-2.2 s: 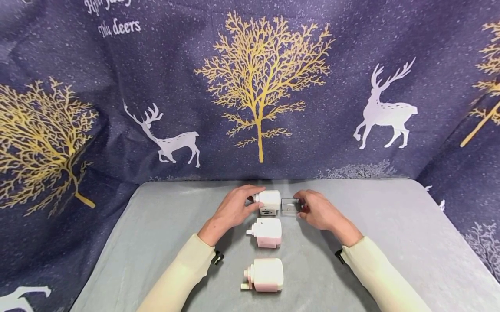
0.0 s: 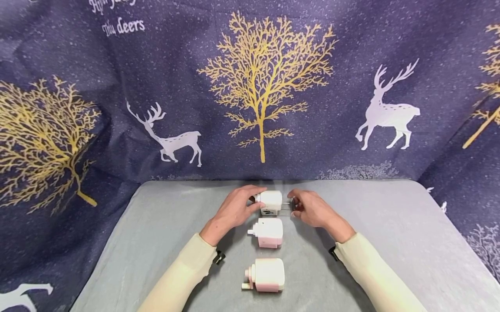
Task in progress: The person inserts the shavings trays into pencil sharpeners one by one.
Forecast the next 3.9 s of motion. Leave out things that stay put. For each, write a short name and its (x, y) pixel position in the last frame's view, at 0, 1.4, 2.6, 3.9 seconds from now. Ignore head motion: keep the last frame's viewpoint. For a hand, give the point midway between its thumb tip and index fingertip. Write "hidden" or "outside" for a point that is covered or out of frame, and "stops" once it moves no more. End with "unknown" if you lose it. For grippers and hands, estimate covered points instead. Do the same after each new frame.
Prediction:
right hand: (290, 207) (284, 206) (282, 210) (277, 210)

